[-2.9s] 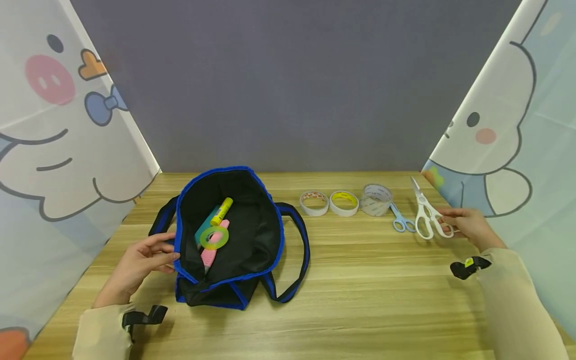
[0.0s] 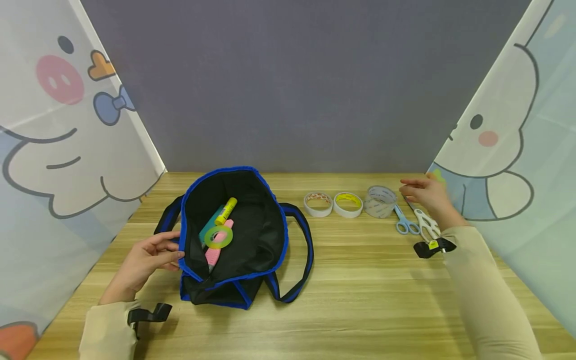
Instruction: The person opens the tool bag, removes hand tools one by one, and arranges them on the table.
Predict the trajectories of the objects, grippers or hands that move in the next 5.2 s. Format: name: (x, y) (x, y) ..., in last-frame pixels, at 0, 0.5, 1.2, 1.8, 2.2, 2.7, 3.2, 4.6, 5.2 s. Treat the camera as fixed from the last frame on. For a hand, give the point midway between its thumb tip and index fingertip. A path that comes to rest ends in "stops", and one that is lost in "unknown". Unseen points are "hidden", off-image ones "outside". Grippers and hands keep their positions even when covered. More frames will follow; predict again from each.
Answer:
small green tape roll: (219, 237) (219, 237) (219, 237) (219, 237) (219, 237) (218, 237) (224, 238) (279, 213) (322, 218)
right hand: (406, 184) (371, 183) (310, 188) (254, 201) (227, 220) (223, 238) (225, 241) (282, 207) (329, 213)

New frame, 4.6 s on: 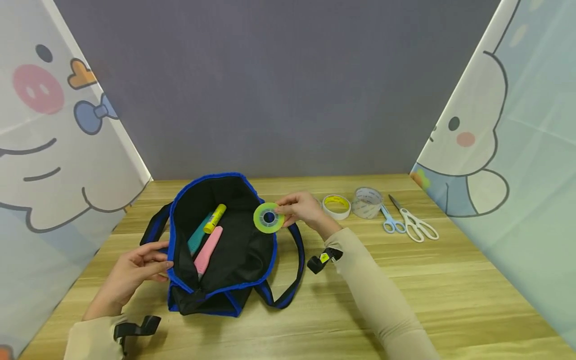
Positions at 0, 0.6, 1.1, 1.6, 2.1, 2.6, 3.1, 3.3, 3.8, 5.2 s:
small green tape roll: (268, 217) (312, 221) (319, 235) stops
pink utility knife: (208, 251) (208, 251) (208, 251) (208, 251) (208, 251) (208, 251) (208, 251) (208, 251) (205, 253) (229, 236)
right hand: (271, 211) (318, 216) (325, 231) (323, 235) (318, 221) (272, 214) (217, 233) (207, 242) (197, 250) (222, 246)

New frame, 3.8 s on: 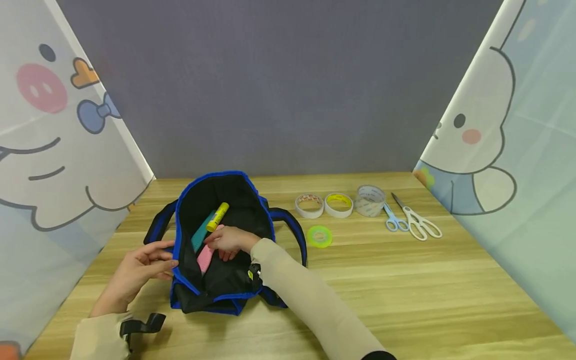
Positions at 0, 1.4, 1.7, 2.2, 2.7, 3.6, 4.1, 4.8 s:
pink utility knife: (208, 252) (231, 235) (232, 233) (229, 219) (235, 216) (272, 221) (303, 225) (334, 234)
right hand: (200, 249) (225, 245) (226, 239) (225, 224) (228, 222) (268, 227) (300, 231) (334, 237)

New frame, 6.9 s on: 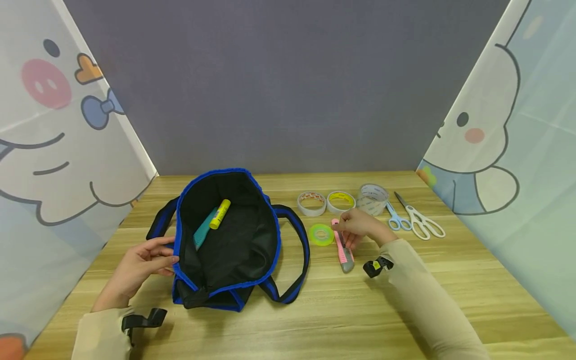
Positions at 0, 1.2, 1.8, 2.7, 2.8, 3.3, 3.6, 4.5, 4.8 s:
yellow glue stick: (220, 214) (220, 214) (220, 214) (222, 211) (220, 212) (222, 211) (213, 214) (259, 203) (286, 203)
right hand: (338, 234) (234, 220) (213, 222) (210, 226) (210, 227) (216, 226) (214, 227) (258, 223) (287, 222)

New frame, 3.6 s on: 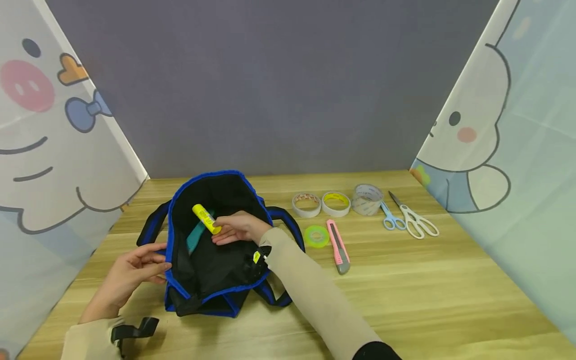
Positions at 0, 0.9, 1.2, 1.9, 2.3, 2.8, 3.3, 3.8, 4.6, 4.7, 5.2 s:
yellow glue stick: (207, 219) (254, 208) (282, 208) (345, 205) (352, 215) (350, 222) stops
right hand: (208, 231) (253, 227) (283, 225) (342, 215) (352, 227) (349, 234) (350, 236) (362, 223) (284, 196) (266, 202) (209, 228)

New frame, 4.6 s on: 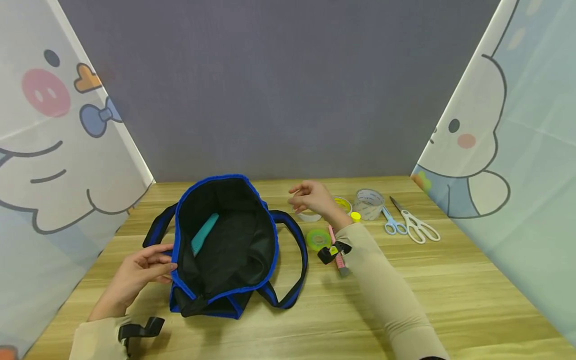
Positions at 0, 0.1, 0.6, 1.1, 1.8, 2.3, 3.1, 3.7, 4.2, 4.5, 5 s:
teal utility knife: (204, 233) (204, 233) (204, 233) (204, 233) (206, 237) (211, 236) (215, 233) (228, 222) (229, 223) (230, 223) (243, 221)
right hand: (287, 199) (270, 205) (213, 229) (193, 240) (191, 244) (194, 246) (208, 243) (218, 235) (222, 234) (224, 232) (237, 231)

